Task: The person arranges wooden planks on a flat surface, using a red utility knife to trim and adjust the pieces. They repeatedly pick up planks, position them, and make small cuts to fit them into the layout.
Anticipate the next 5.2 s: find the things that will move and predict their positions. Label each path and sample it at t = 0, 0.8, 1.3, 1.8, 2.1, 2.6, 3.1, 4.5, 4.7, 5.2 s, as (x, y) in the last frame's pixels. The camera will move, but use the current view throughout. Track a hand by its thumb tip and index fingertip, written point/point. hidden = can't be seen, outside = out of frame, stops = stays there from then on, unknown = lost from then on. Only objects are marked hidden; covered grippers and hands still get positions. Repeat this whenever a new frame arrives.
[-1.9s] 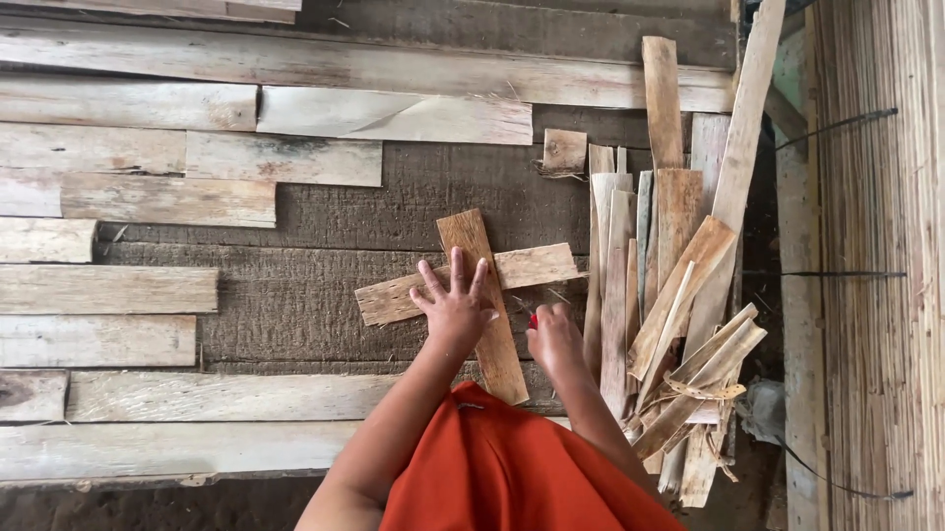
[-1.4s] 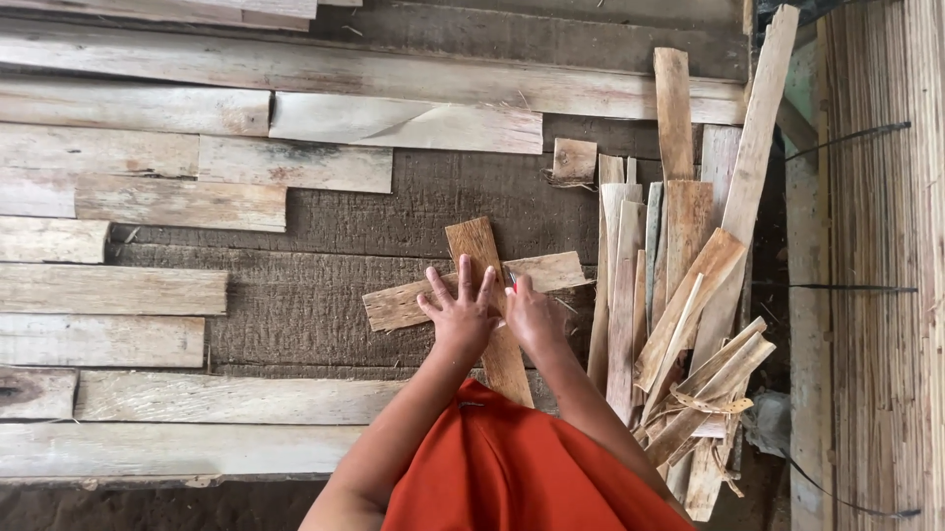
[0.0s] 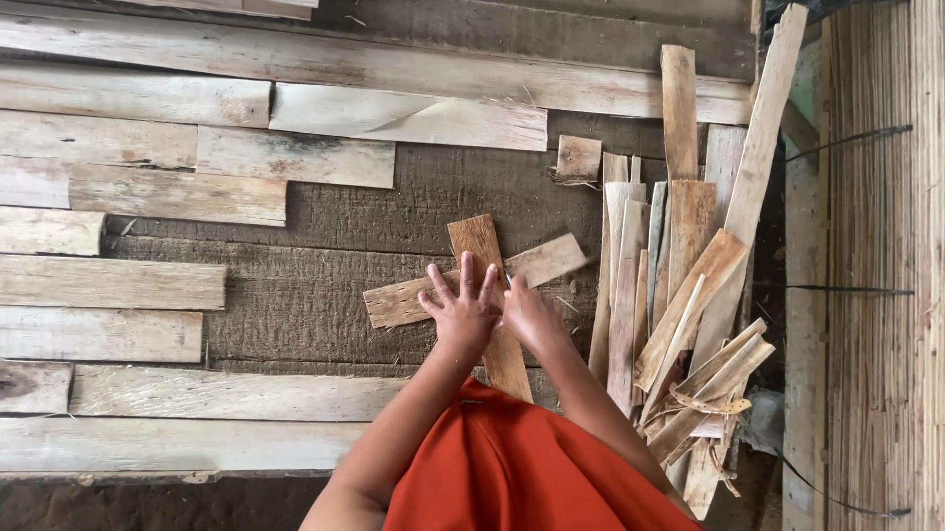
red utility knife: (511, 285) (535, 339) (552, 321) (541, 341) (536, 347) (542, 340) (533, 345) (569, 336) (563, 334) (587, 327)
long golden-brown wooden plank: (492, 311) (503, 300) (549, 283) (549, 283) (549, 283) (549, 283) (549, 283) (542, 277) (535, 266) (574, 249)
short mottled wooden plank: (437, 296) (437, 292) (458, 290) (483, 250) (476, 261) (432, 285) (439, 278) (433, 279) (433, 281) (434, 291)
left hand: (499, 319)/(493, 270) (456, 302)/(452, 276) (480, 305)/(489, 279) (480, 274)/(473, 251) (468, 281)/(466, 255) (442, 281)/(443, 275) (470, 307)/(438, 257) (439, 292)/(451, 271) (440, 285)/(454, 265) (452, 304)/(453, 270)
right hand: (503, 296)/(512, 295) (504, 329)/(522, 319) (513, 313)/(520, 296) (515, 314)/(524, 302) (514, 312)/(518, 307) (522, 314)/(525, 306) (512, 313)/(522, 307) (551, 314)/(563, 314) (543, 313)/(554, 313) (571, 299)/(581, 300)

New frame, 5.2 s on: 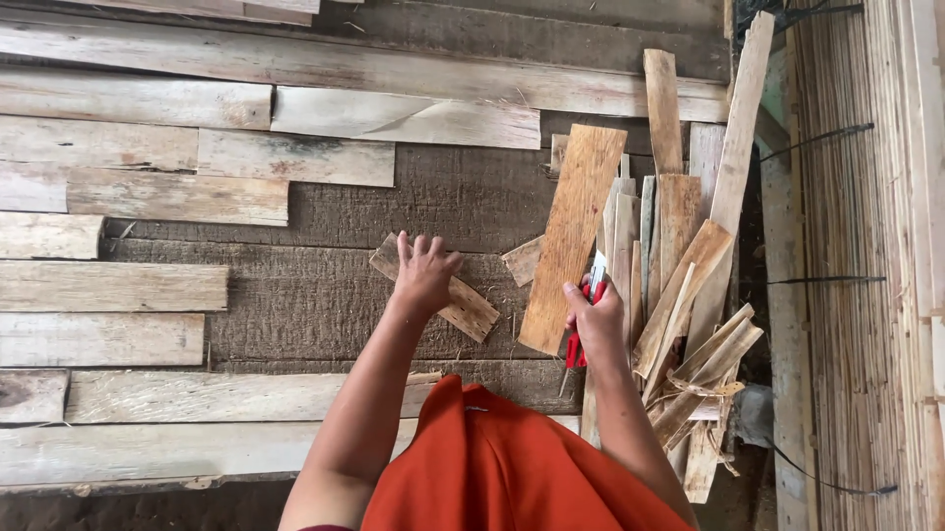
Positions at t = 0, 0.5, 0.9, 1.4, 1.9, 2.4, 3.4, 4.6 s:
red utility knife: (586, 314) (592, 309) (562, 307) (504, 319) (492, 330) (496, 336) stops
long golden-brown wooden plank: (571, 239) (580, 236) (537, 276) (481, 297) (480, 296) (482, 298) stops
left hand: (452, 301)/(452, 267) (453, 306)/(446, 277) (441, 269)/(440, 258) (450, 284)/(447, 258) (452, 292)/(452, 259) (454, 307)/(452, 264) (480, 300)/(464, 255) (485, 306)/(466, 256)
right hand: (570, 288)/(579, 288) (577, 286)/(588, 286) (517, 311)/(558, 278) (497, 342)/(509, 292) (473, 347)/(506, 302) (474, 349)/(510, 303) (478, 358)/(509, 306) (478, 361)/(508, 307)

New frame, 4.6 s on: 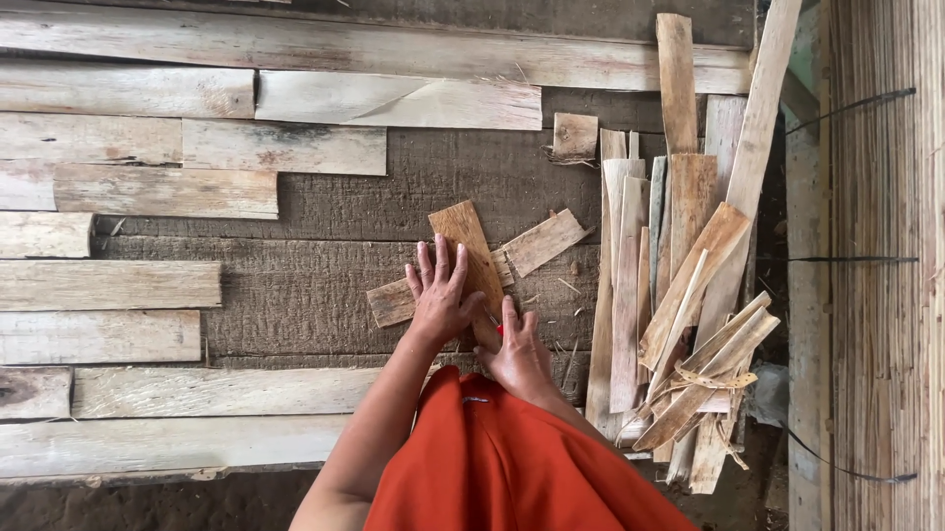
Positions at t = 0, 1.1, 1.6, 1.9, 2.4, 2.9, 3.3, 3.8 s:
red utility knife: (499, 330) (501, 282) (512, 307) (516, 323) (505, 278) (510, 293) (520, 326) (504, 276)
right hand: (476, 354)/(507, 299) (494, 290)/(500, 276) (501, 309)/(508, 298) (507, 324)/(514, 316) (492, 282)/(502, 270) (498, 300)/(505, 295) (511, 328)/(519, 317) (494, 284)/(499, 274)

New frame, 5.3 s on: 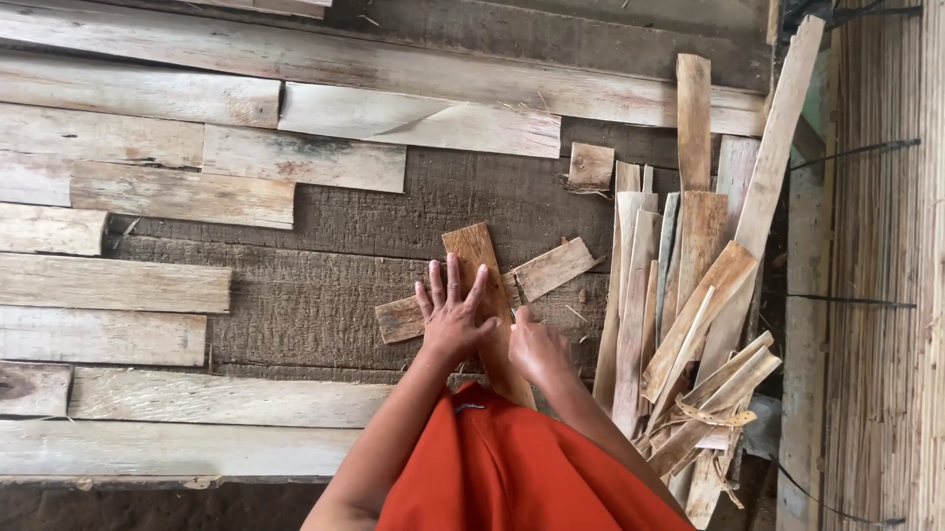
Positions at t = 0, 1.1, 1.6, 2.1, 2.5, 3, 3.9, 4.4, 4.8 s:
red utility knife: (524, 327) (524, 326) (549, 335) (569, 371) stops
long golden-brown wooden plank: (490, 319) (490, 319) (490, 319) (490, 320) (490, 320) (490, 325) (555, 301) stops
short mottled wooden plank: (447, 307) (447, 307) (447, 307) (443, 305) (442, 309) (442, 308) (469, 345) (491, 342) (440, 325)
left hand: (498, 325)/(485, 267) (499, 325)/(485, 268) (497, 326)/(479, 266) (467, 318)/(453, 289) (462, 317)/(450, 284) (456, 310)/(450, 287) (482, 327)/(492, 317) (457, 320)/(428, 280) (372, 310)/(367, 291)
right hand: (513, 330)/(521, 318) (511, 330)/(520, 321) (542, 323)/(546, 312) (483, 340)/(515, 311) (486, 331)/(513, 312) (484, 336)/(515, 315) (551, 308)/(552, 308) (553, 328)/(546, 320) (518, 305)/(518, 310)

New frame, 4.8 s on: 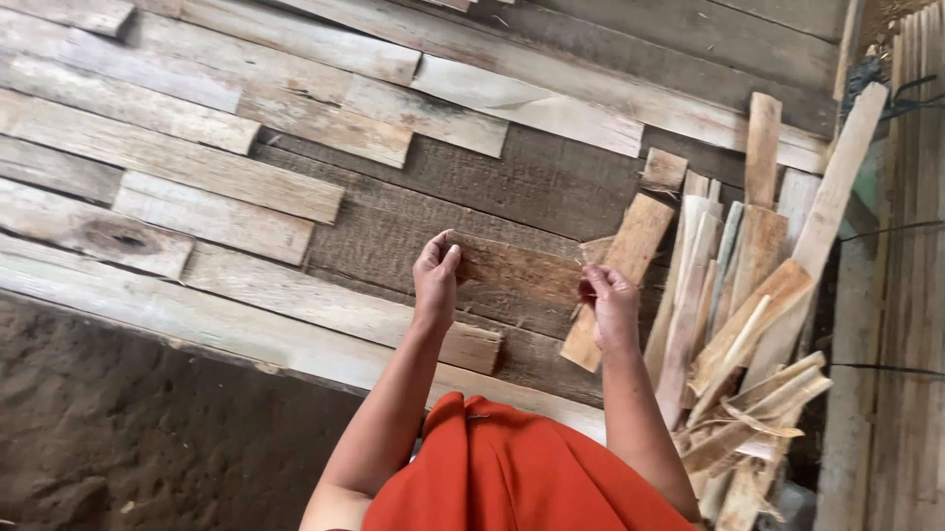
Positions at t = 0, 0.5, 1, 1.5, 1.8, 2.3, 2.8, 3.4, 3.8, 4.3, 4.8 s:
short mottled wooden plank: (515, 268) (400, 263) (409, 226) (326, 169) (318, 153) (458, 190) (386, 213) (388, 222) (399, 224) (377, 185) (392, 212)
left hand: (456, 248)/(453, 234) (315, 230)/(316, 212) (306, 229)/(310, 194) (263, 192)/(252, 147) (265, 178)/(260, 138) (338, 193)/(348, 149) (317, 225)/(324, 185) (345, 227)/(331, 189) (346, 227)/(338, 190) (328, 230)/(338, 191) (327, 228)/(335, 190)
right hand: (588, 266)/(586, 272) (459, 264)/(466, 252) (464, 229)/(479, 222) (384, 175)/(399, 169) (377, 158)/(388, 150) (516, 194)/(528, 187) (444, 214)/(453, 206) (444, 229)/(452, 222) (391, 233)/(398, 202) (397, 177)/(407, 164) (430, 226)/(465, 226)

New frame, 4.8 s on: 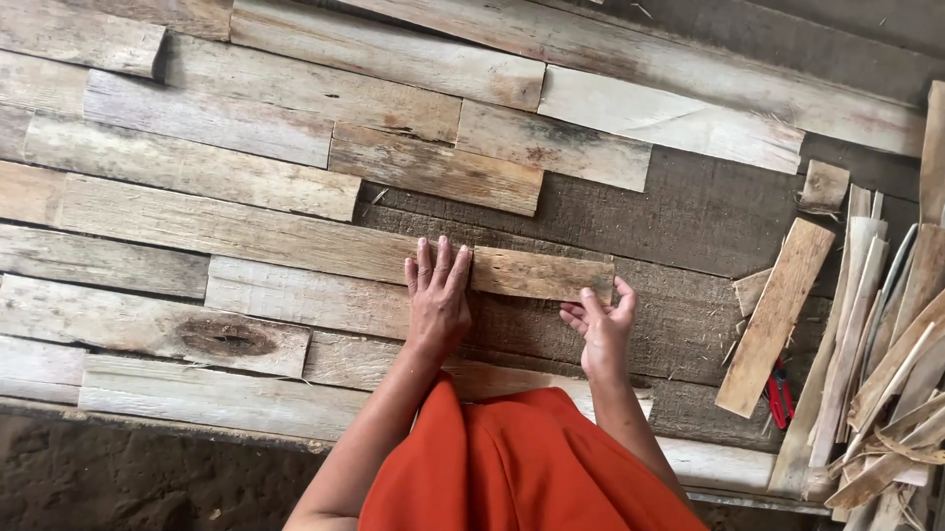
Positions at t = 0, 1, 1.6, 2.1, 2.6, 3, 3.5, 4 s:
left hand: (457, 291)/(466, 250) (479, 293)/(476, 256) (489, 301)/(480, 260) (486, 298)/(477, 256) (485, 299)/(481, 259) (484, 300)/(480, 259) (430, 293)/(440, 254) (466, 296)/(463, 252)
right hand: (588, 289)/(618, 278) (594, 303)/(612, 295) (572, 316)/(603, 282) (565, 315)/(584, 273) (573, 316)/(581, 274) (572, 316)/(579, 274) (578, 321)/(590, 271) (503, 298)/(513, 255)

